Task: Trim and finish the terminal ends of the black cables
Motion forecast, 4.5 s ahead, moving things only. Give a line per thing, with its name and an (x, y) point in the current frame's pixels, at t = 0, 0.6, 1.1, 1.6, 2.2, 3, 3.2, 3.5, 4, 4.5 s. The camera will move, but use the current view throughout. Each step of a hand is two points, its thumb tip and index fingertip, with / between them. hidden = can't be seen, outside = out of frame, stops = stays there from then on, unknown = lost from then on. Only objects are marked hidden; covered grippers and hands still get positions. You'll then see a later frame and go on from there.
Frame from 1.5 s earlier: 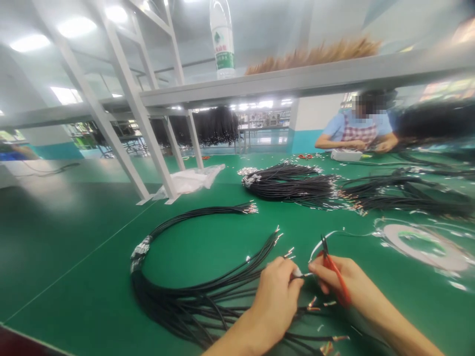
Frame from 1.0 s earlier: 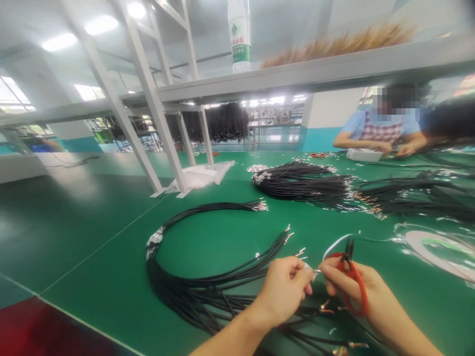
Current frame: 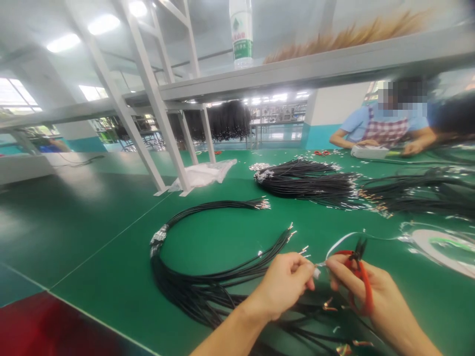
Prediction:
red-handled scissors: (359, 271) (333, 287) (333, 288) (333, 286) (346, 256) (350, 257) (344, 261) (339, 260) (337, 261) (330, 271)
black cable: (315, 265) (306, 254) (307, 255) (308, 254) (311, 256) (315, 262) (311, 261) (317, 265) (309, 263) (311, 265)
left hand: (317, 267)/(314, 280) (309, 261)/(305, 260) (312, 261)/(307, 262) (315, 262)/(308, 263) (322, 265)/(307, 262) (314, 268)/(314, 271) (307, 261)/(317, 271) (314, 266)/(316, 276) (311, 270)/(304, 253) (316, 269)/(306, 248)
right hand: (327, 260)/(336, 286) (307, 279)/(330, 304) (308, 284)/(333, 302) (309, 280)/(332, 300) (321, 256)/(318, 261) (330, 249)/(326, 263) (321, 257)/(322, 274) (322, 263)/(328, 272) (313, 259)/(310, 267) (303, 275)/(310, 281)

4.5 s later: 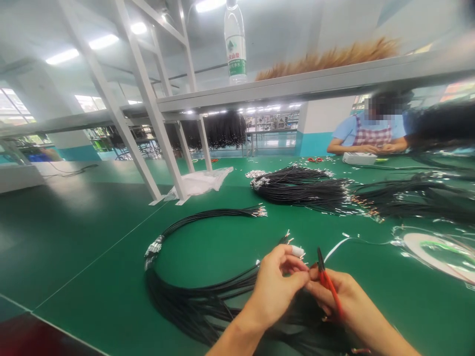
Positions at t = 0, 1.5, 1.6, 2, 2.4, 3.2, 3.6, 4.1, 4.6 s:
red-handled scissors: (327, 279) (345, 283) (344, 284) (344, 290) (342, 287) (317, 264) (326, 263) (334, 265) (330, 276)
left hand: (313, 277)/(302, 256) (306, 281)/(302, 264) (306, 281)/(302, 263) (308, 281)/(303, 265) (308, 280)/(302, 268) (291, 278)/(302, 266) (296, 271)/(303, 273) (305, 270)/(300, 282) (294, 253)/(296, 262)
right hand: (301, 284)/(309, 290) (377, 295)/(367, 306) (375, 296)/(366, 306) (371, 297)/(363, 315) (374, 301)/(360, 318) (297, 258)/(306, 272) (307, 257)/(313, 272) (309, 263)/(307, 270) (306, 266)/(319, 288)

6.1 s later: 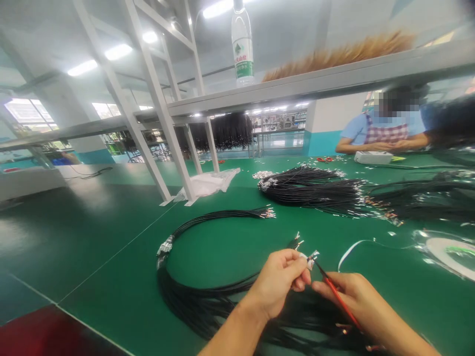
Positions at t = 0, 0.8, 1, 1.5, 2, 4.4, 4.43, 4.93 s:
red-handled scissors: (334, 291) (347, 267) (347, 267) (354, 265) (346, 268) (347, 277) stops
black cable: (310, 261) (317, 268) (319, 271) (317, 267) (316, 269) (311, 274) (311, 274) (313, 278)
left hand: (314, 260)/(308, 271) (319, 272)/(317, 275) (320, 271)/(317, 279) (312, 269)/(316, 279) (315, 269)/(312, 264) (308, 272)/(303, 252) (308, 272)/(304, 253) (308, 271)/(309, 261)
right hand: (309, 288)/(334, 303) (321, 265)/(319, 269) (321, 266)/(320, 272) (334, 254)/(332, 277) (322, 263)/(335, 278) (384, 291)/(368, 302) (382, 291)/(368, 303) (380, 292)/(364, 310)

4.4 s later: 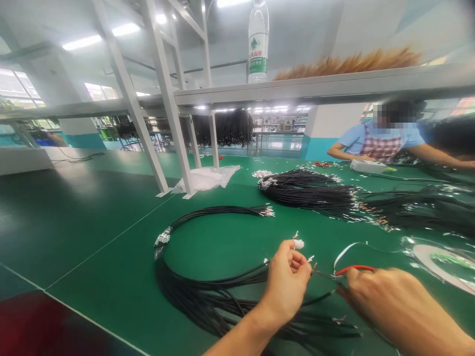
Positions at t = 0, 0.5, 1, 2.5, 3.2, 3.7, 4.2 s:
red-handled scissors: (343, 275) (342, 277) hidden (325, 276) (323, 279) (320, 277) (323, 264)
left hand: (308, 269)/(304, 250) (308, 267)/(310, 258) (295, 272)/(303, 260) (302, 249)/(299, 257) (304, 250)/(301, 259) (309, 257)/(296, 265) (306, 249)/(297, 259)

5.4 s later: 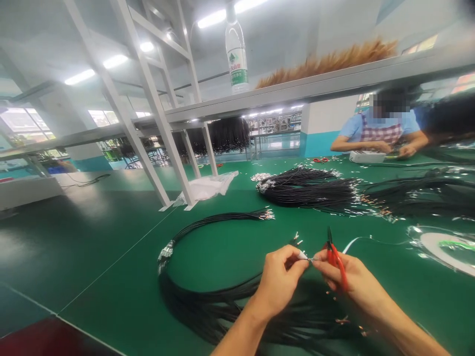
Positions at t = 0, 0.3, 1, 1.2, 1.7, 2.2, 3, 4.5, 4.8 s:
red-handled scissors: (334, 256) (332, 252) (323, 262) (320, 267) (321, 264) (326, 262) (328, 264) (347, 258) (346, 258)
black cable: (309, 260) (310, 261) (304, 262) (304, 261) (297, 259) (296, 260) (299, 261) hidden hidden
left hand: (309, 263)/(309, 269) (310, 261)/(309, 268) (304, 259)/(299, 246) (305, 260)/(299, 246) (293, 254)/(290, 247) (291, 254)/(291, 247) (295, 258)/(298, 256) (318, 267)/(321, 288) (320, 264)/(316, 285)
right hand: (312, 261)/(317, 267) (319, 258)/(331, 265) (301, 264)/(306, 270) (298, 271)/(305, 277) (309, 262)/(318, 276) (340, 270)/(338, 275) (343, 271)/(341, 280) (319, 257)/(319, 265) (320, 257)/(317, 265)

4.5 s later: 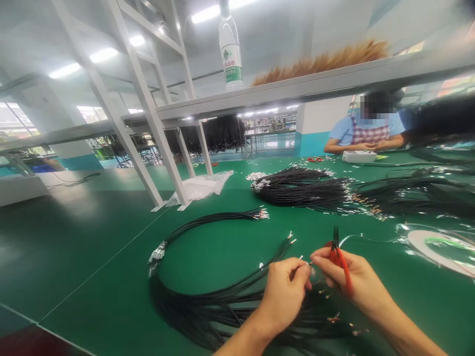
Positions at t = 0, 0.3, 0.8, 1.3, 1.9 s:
red-handled scissors: (338, 257) (337, 258) (345, 263) (337, 258) (324, 282)
black cable: (309, 266) (308, 265) (308, 263) (306, 262) (296, 252)
left hand: (310, 267)/(313, 288) (312, 264)/(307, 285) (312, 263)/(307, 276) (311, 266)/(309, 275) (301, 252)/(298, 259)
right hand: (311, 257)/(311, 264) (311, 257)/(309, 265) (317, 264)/(319, 270) (311, 260)/(311, 265) (302, 279)/(323, 297)

